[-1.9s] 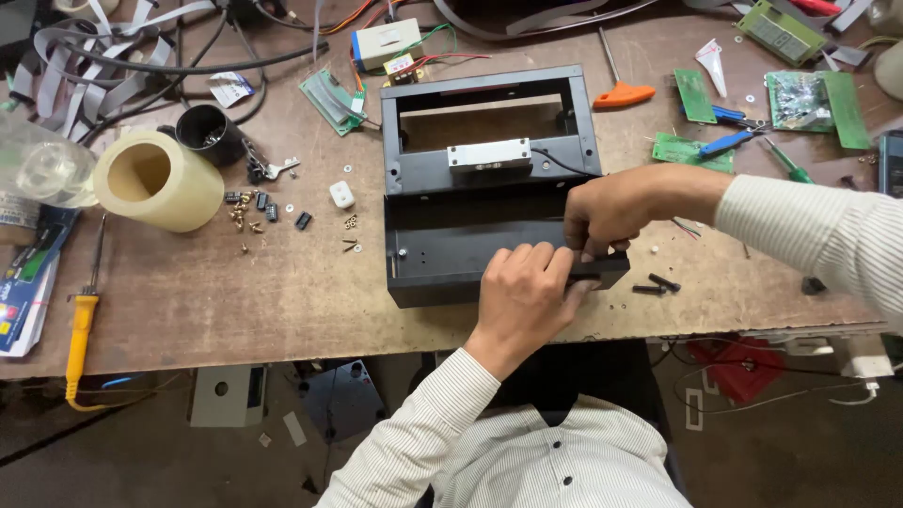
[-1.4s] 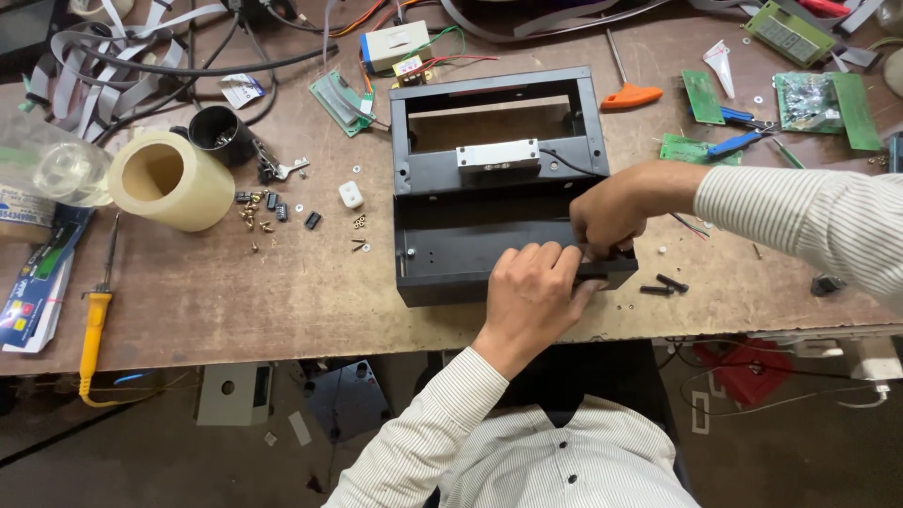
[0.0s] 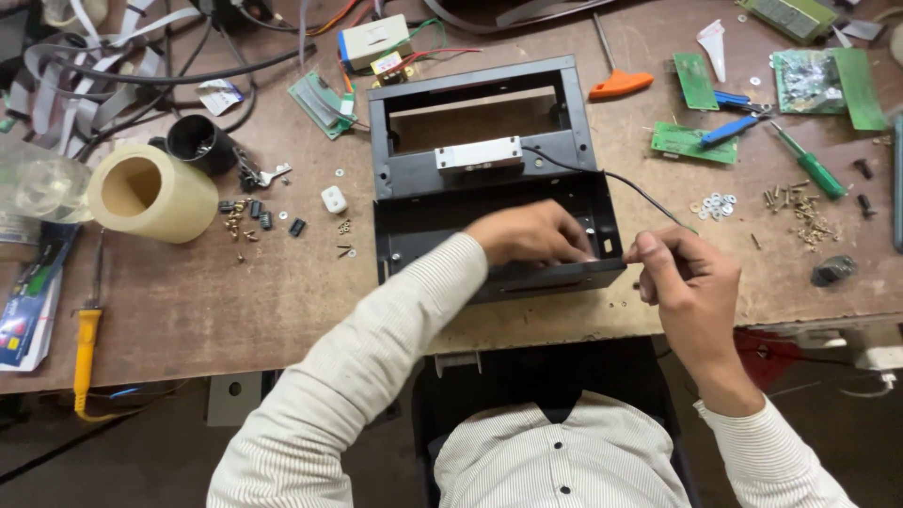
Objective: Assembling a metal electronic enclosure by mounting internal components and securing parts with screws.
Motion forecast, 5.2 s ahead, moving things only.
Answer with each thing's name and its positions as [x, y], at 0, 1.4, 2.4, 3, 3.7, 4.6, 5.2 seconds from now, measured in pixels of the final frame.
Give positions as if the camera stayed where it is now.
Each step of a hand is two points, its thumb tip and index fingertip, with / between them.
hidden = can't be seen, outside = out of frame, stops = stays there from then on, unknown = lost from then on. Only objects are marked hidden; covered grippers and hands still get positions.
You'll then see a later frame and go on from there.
left hand: [591, 263]/[587, 262] [584, 260]/[599, 257] [600, 256]/[586, 257] [521, 304]/[483, 287] [505, 286]/[455, 279] [509, 290]/[470, 269] [477, 218]/[459, 187]
right hand: [648, 241]/[636, 259] [626, 278]/[615, 293] [632, 272]/[621, 289] [616, 281]/[627, 249] [575, 278]/[589, 253] [590, 208]/[590, 194] [600, 183]/[611, 140]

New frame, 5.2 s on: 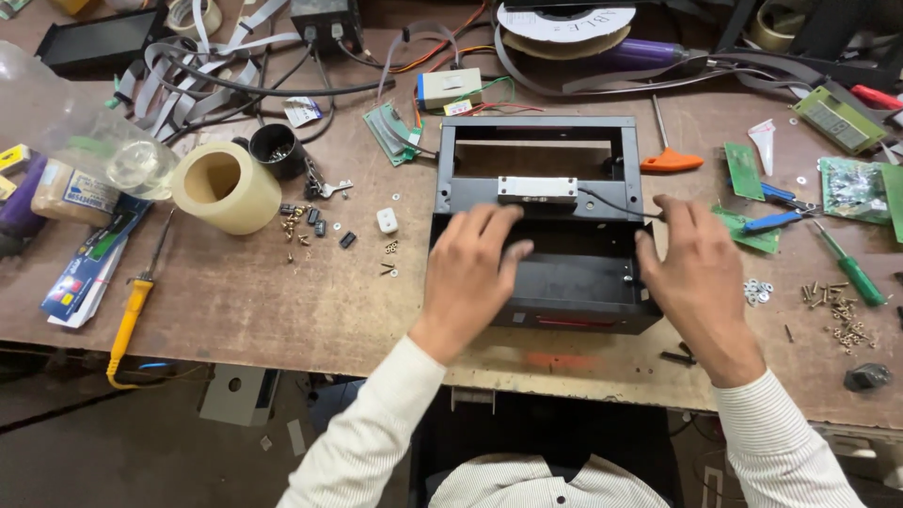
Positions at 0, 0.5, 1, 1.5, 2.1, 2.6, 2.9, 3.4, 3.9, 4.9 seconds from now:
black metal enclosure: [540, 223] [540, 223] [535, 221] [521, 218] [530, 216] [531, 213] [531, 224] [525, 236] [513, 243] [539, 229]
left hand: [526, 247]/[516, 216] [515, 265]/[508, 215] [436, 270]/[447, 238] [412, 278]/[406, 260] [427, 278]/[418, 256] [557, 328]/[545, 281] [563, 327]/[539, 312] [474, 314]/[468, 304] [515, 315]/[408, 305] [598, 344]/[648, 344]
right hand: [643, 235]/[658, 197] [735, 211]/[732, 187] [639, 283]/[631, 274] [674, 299]/[669, 286] [652, 306]/[647, 292] [785, 288]/[801, 281] [796, 276]/[811, 271] [795, 279]/[811, 282] [799, 287]/[804, 287] [641, 395]/[637, 370]

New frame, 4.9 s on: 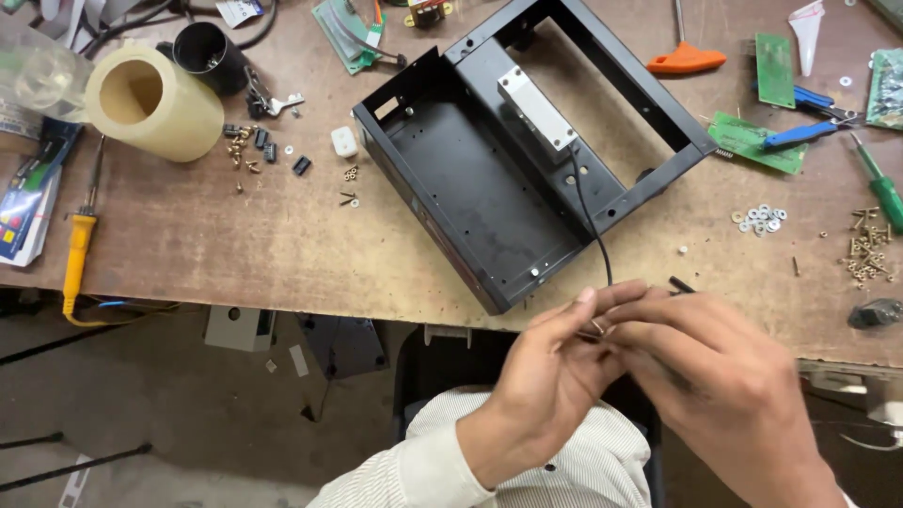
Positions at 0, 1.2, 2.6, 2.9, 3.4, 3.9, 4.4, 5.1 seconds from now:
handful of small brass screws: [595, 332] [516, 365] [507, 375] hidden hidden hidden hidden [414, 275]
left hand: [582, 291]/[641, 291] [518, 322]/[534, 357] [534, 361]/[559, 341] [521, 349]/[547, 327] [408, 298]/[420, 288] [439, 259]/[449, 245] [437, 257]/[446, 244] [401, 234]/[430, 237]
right hand: [623, 351]/[621, 325] [848, 242]/[850, 240] [717, 271]/[715, 263] [542, 386]/[541, 365] [497, 326]/[498, 275] [488, 313]/[498, 254] [481, 321]/[481, 274] [485, 325]/[468, 285]

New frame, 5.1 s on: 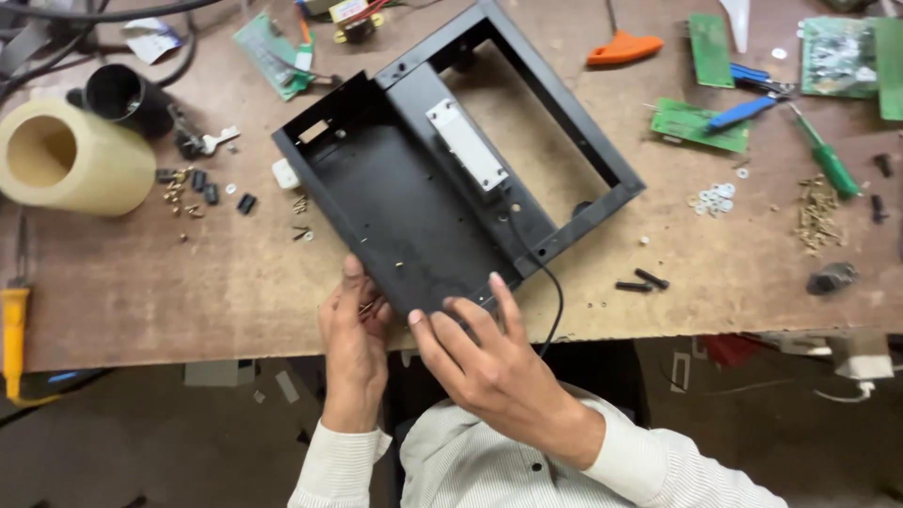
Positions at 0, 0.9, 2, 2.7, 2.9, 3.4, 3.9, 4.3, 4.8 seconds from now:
left hand: [348, 267]/[383, 263] [370, 263]/[385, 249] stops
right hand: [444, 354]/[420, 317] [748, 189]/[742, 176] [404, 276]/[413, 264] [422, 290]/[394, 254] [426, 298]/[384, 244] [431, 304]/[392, 246] [424, 310]/[385, 250] [431, 304]/[395, 248] [417, 297]/[394, 242]

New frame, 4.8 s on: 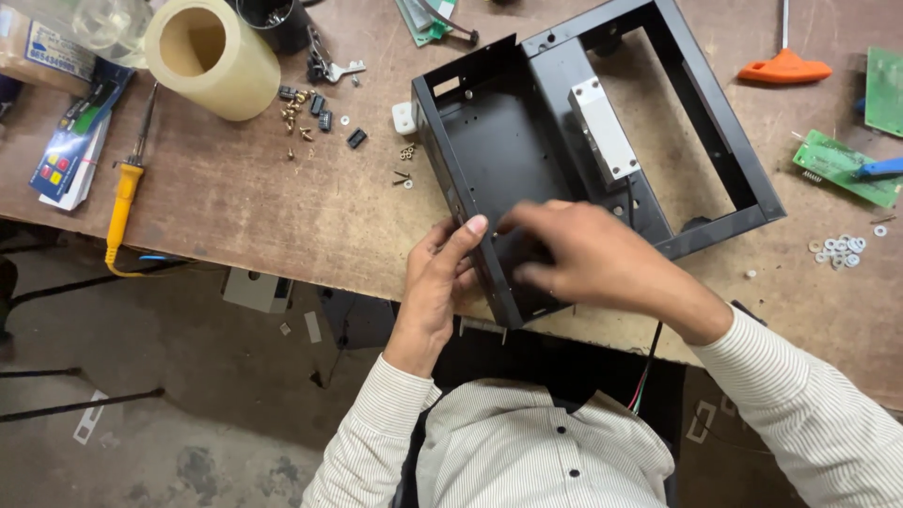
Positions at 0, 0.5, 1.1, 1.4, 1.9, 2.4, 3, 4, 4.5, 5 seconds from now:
black metal enclosure: [586, 159] [583, 161] [580, 159] [577, 160] [573, 161] [570, 162] [569, 160] [568, 163] [568, 153] [568, 153]
left hand: [476, 224]/[481, 215] [472, 224]/[480, 214] [473, 224]/[478, 213] [471, 222]/[477, 213] [469, 224]/[476, 213] [468, 225]/[475, 215] [466, 226]/[473, 212] [456, 230]/[468, 216] [453, 349]/[507, 325] [459, 318]/[482, 312]
right hand: [516, 269]/[503, 209] [516, 276]/[507, 224] [513, 249]/[510, 231] [502, 238]/[512, 224] [501, 237]/[518, 223] [510, 230]/[522, 218] [512, 240]/[520, 228] [520, 239]/[505, 225] [498, 434]/[487, 413] [554, 306]/[542, 280]

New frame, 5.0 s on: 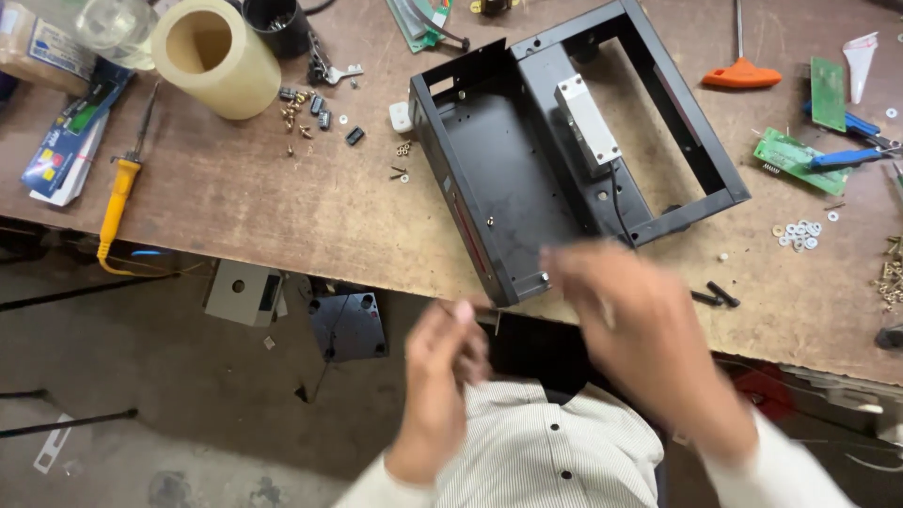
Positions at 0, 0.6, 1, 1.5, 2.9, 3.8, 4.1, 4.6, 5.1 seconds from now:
black metal enclosure: [566, 150] [562, 155] [561, 153] [567, 153] [585, 150] [588, 160] [577, 229] [560, 275] [566, 204]
left hand: [464, 310]/[483, 307] [470, 210]/[446, 243] [464, 208]/[444, 240] [470, 209]/[445, 243] [471, 207]/[444, 240] [488, 214]/[450, 250] [510, 299]/[490, 324] [492, 362]/[492, 364] [488, 269]/[465, 306]
right hand: [556, 292]/[545, 268] [512, 237]/[506, 229] [511, 222]/[503, 214] [522, 231]/[502, 220] [801, 205]/[814, 191] [671, 287]/[681, 260] [682, 312]/[694, 289] [664, 356]/[679, 340] [639, 337]/[663, 288]

